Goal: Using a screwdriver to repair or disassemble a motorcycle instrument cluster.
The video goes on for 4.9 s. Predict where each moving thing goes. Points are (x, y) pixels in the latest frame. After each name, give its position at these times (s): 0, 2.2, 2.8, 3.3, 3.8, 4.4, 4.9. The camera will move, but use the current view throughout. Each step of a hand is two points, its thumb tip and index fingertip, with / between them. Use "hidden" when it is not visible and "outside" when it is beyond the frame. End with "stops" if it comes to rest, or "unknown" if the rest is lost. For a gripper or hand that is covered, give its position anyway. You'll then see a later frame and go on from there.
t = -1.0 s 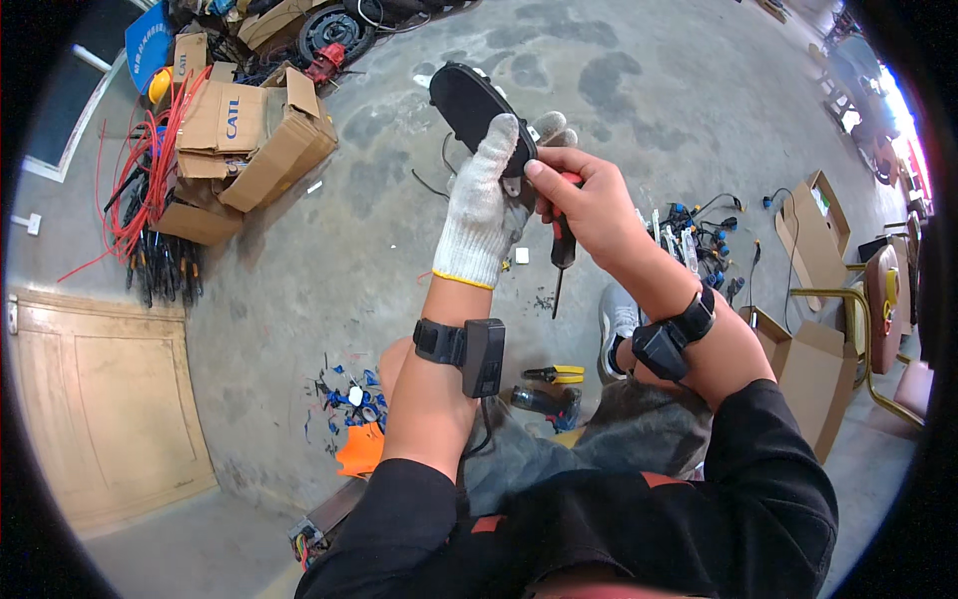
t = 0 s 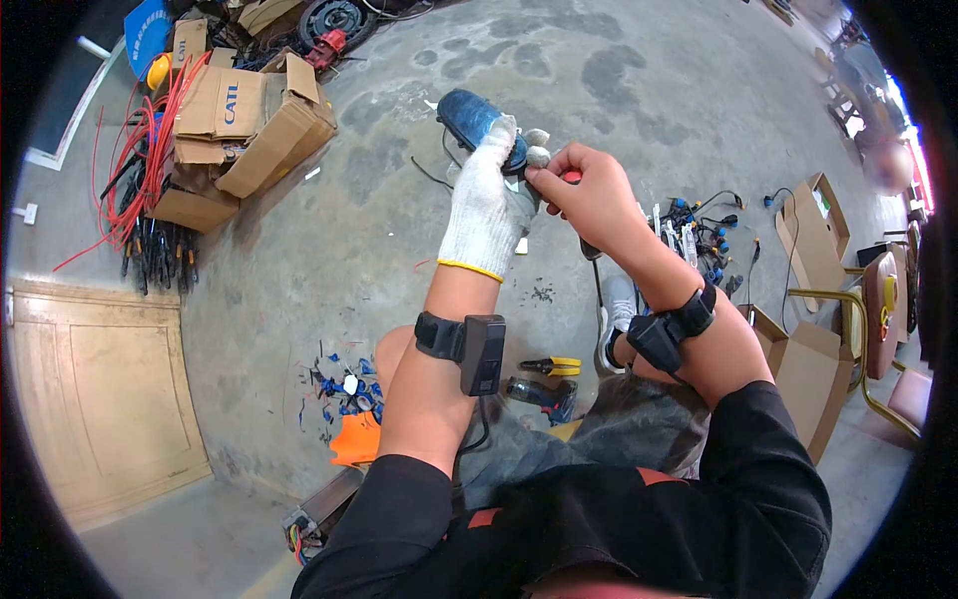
black oval instrument cluster: (479, 127) (492, 150) (495, 148) (498, 144) (506, 132) (513, 127) (505, 138)
black and red screwdriver: (588, 243) (616, 131) (620, 130) (625, 132) (642, 122) stops
left hand: (499, 119)/(520, 131) (512, 142)/(517, 159) (516, 144)/(520, 159) (517, 140)/(520, 154) (529, 134)/(533, 148) (541, 139)/(538, 151) (527, 138)/(534, 157)
right hand: (530, 174)/(546, 183) (613, 107)/(678, 55) (614, 112)/(680, 58) (619, 113)/(695, 62) (651, 89)/(707, 57) (638, 92)/(689, 55) (646, 93)/(699, 60)

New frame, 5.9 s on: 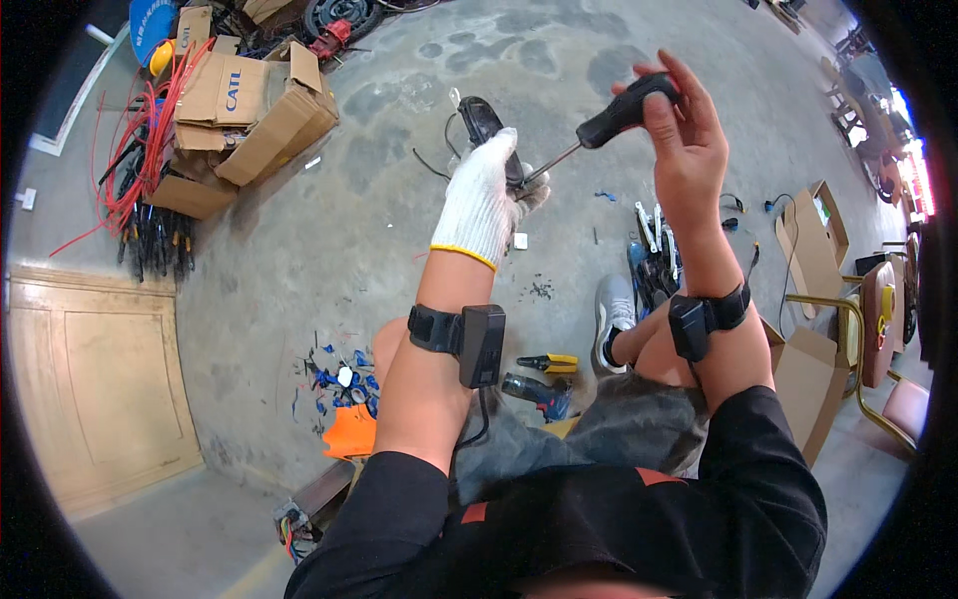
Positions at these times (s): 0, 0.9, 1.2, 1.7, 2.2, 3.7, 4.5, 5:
black oval instrument cluster: (489, 136) (474, 140) (474, 137) (462, 134) (459, 134) (477, 140) stops
black and red screwdriver: (603, 129) (603, 141) (601, 141) (594, 137) (591, 140) (630, 200) hidden hidden
left hand: (506, 131)/(507, 150) (488, 129)/(491, 145) (485, 127)/(488, 142) (475, 127)/(476, 140) (471, 127)/(472, 142) (482, 124)/(499, 144) (468, 111)/(487, 131) (474, 114)/(489, 134)
right hand: (675, 90)/(664, 50) (637, 94)/(640, 85) (688, 90)/(657, 45) (648, 91)/(640, 60) (639, 101)/(642, 62) (787, 100)/(757, 184) unknown

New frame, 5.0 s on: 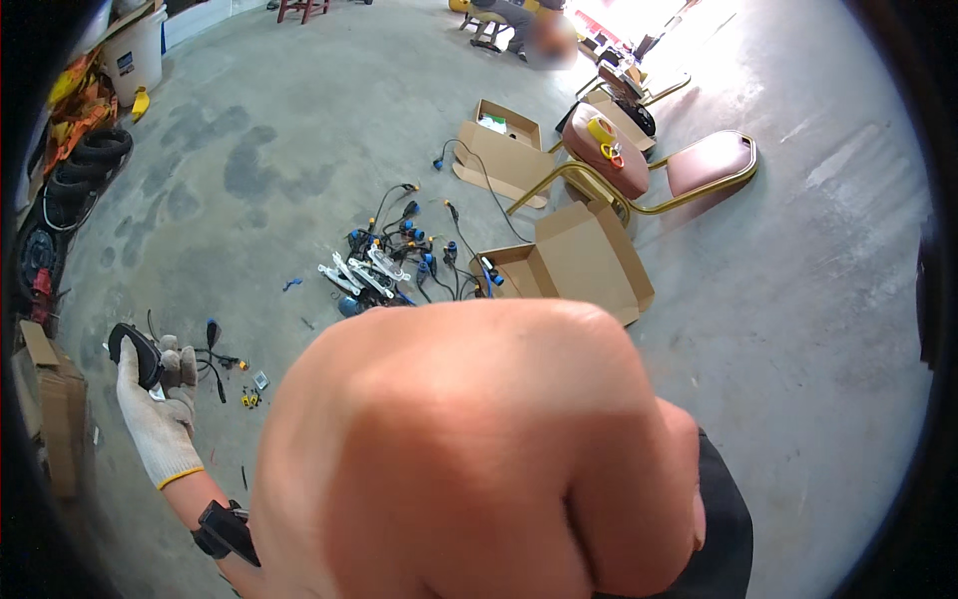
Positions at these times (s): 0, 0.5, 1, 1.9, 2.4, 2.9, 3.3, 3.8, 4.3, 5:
black oval instrument cluster: (136, 353) (114, 347) (130, 351) (139, 338) (139, 345) (135, 343) (126, 348) (120, 355) (109, 367) (118, 356)
black and red screwdriver: hidden hidden (190, 295) (180, 260) (178, 274) (177, 269) (175, 290) (175, 298) (178, 308) (163, 321)
left hand: (123, 337)/(144, 341) (138, 332)/(145, 330) (138, 333)/(146, 329) (150, 321)/(158, 320) (151, 324)/(157, 324) (150, 324)/(154, 325) (142, 335)/(141, 345) (134, 344)/(133, 350) (122, 357)/(120, 363) (129, 345)/(130, 353)
right hand: (634, 560)/(479, 495) (193, 282)/(270, 390) (203, 174)/(200, 202) (177, 237)/(194, 157) (177, 254)/(187, 177) (177, 241)/(185, 176) (187, 250)/(172, 224) (182, 245)/(170, 200) (185, 262)/(175, 234) (170, 278)/(153, 236)

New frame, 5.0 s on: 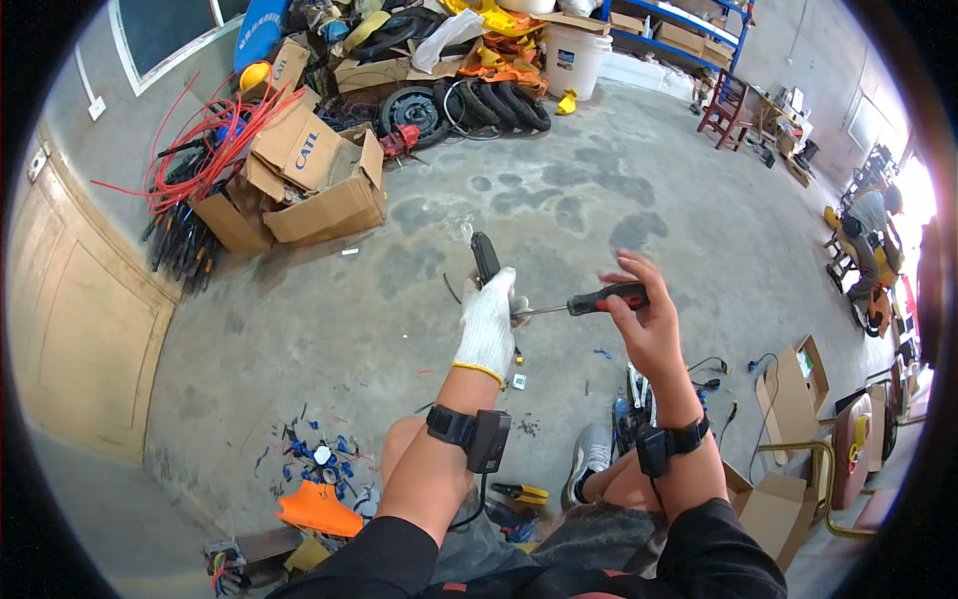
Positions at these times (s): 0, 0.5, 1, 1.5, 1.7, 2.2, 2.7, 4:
right hand: (619, 292)/(627, 256) (624, 285)/(637, 251) (614, 296)/(628, 251) (609, 295)/(619, 264) (608, 306)/(610, 272) (622, 291)/(633, 250) (611, 298)/(617, 293) (601, 319)/(609, 293)

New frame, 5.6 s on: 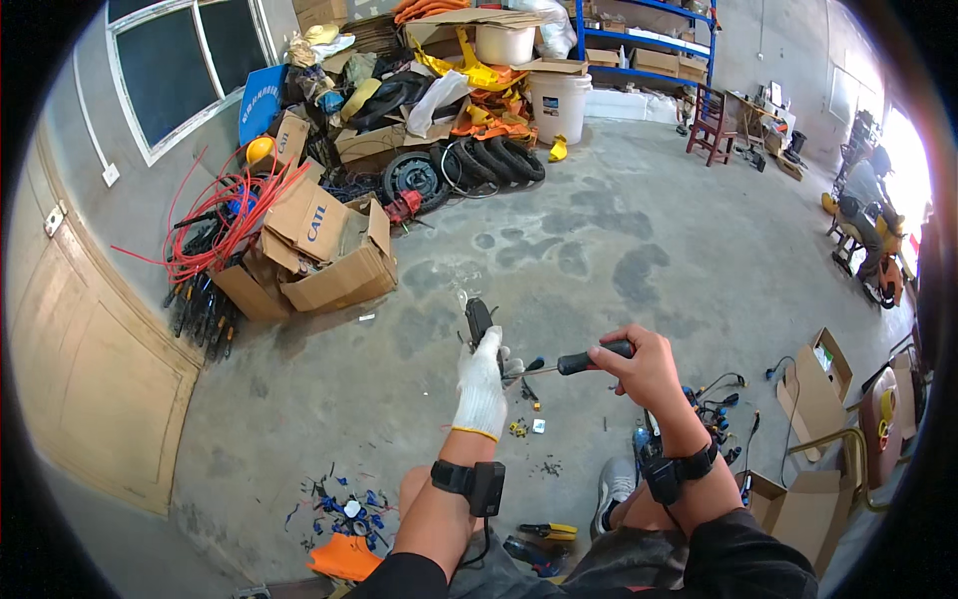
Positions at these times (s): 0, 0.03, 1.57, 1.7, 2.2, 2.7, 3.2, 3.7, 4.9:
black oval instrument cluster: (481, 326) (481, 328) (462, 317) (462, 318) (477, 331) (482, 317) (478, 337) (459, 334) (472, 367)
black and red screwdriver: (572, 364) (573, 365) (568, 356) (570, 356) (602, 341) (622, 417) hidden hidden (619, 466)
left hand: (495, 330)/(497, 341) (496, 330)/(497, 342) (482, 318)/(476, 320) (482, 321)/(477, 322) (477, 317)/(491, 320) (490, 305)/(502, 308) (483, 325)/(496, 331) (465, 318)/(477, 326) (482, 358)/(493, 365)
right hand: (593, 352)/(604, 348) (594, 351)/(605, 348) (592, 362)/(598, 342) (593, 363)/(599, 345) (627, 320)/(641, 303) (597, 364)/(601, 376) (561, 463)/(569, 458) (552, 463)/(558, 463) (605, 419)/(608, 415)

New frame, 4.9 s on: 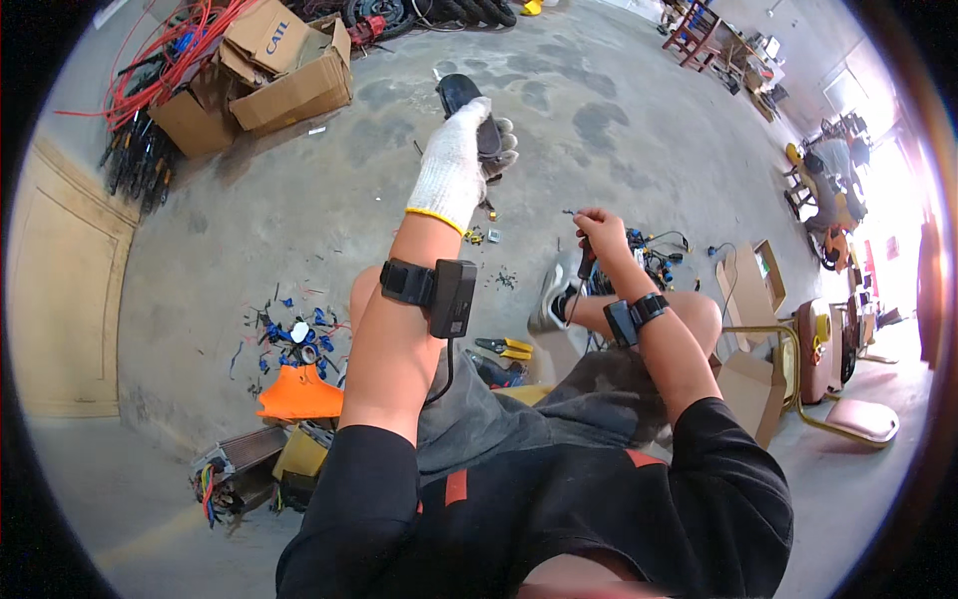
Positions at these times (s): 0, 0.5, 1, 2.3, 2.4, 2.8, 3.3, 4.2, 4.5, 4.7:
black oval instrument cluster: (470, 114) (483, 154) (510, 185) (557, 217) (560, 215) (520, 186) (513, 189) (523, 190) (514, 181) (509, 173)
black and red screwdriver: (585, 270) (595, 272) (568, 285) (570, 319) (572, 319) (647, 269) (611, 255) (655, 241) (630, 249) (630, 238)
left hand: (483, 104)/(491, 115) (496, 142)/(500, 152) (517, 173)/(532, 185) (576, 215)/(577, 223) (577, 213)/(580, 222) (520, 164)/(544, 181) (507, 169)/(533, 183) (519, 169)/(544, 188) (527, 174)/(533, 193) (526, 172)/(530, 195)
right hand: (574, 217)/(575, 216) (586, 207)/(582, 206) (562, 215)/(560, 209) (562, 243)/(562, 239) (567, 240)/(564, 239) (742, 232)/(712, 239) (642, 252)/(708, 208) (689, 249)/(738, 232) (671, 259)/(712, 222) (672, 242)/(682, 220)

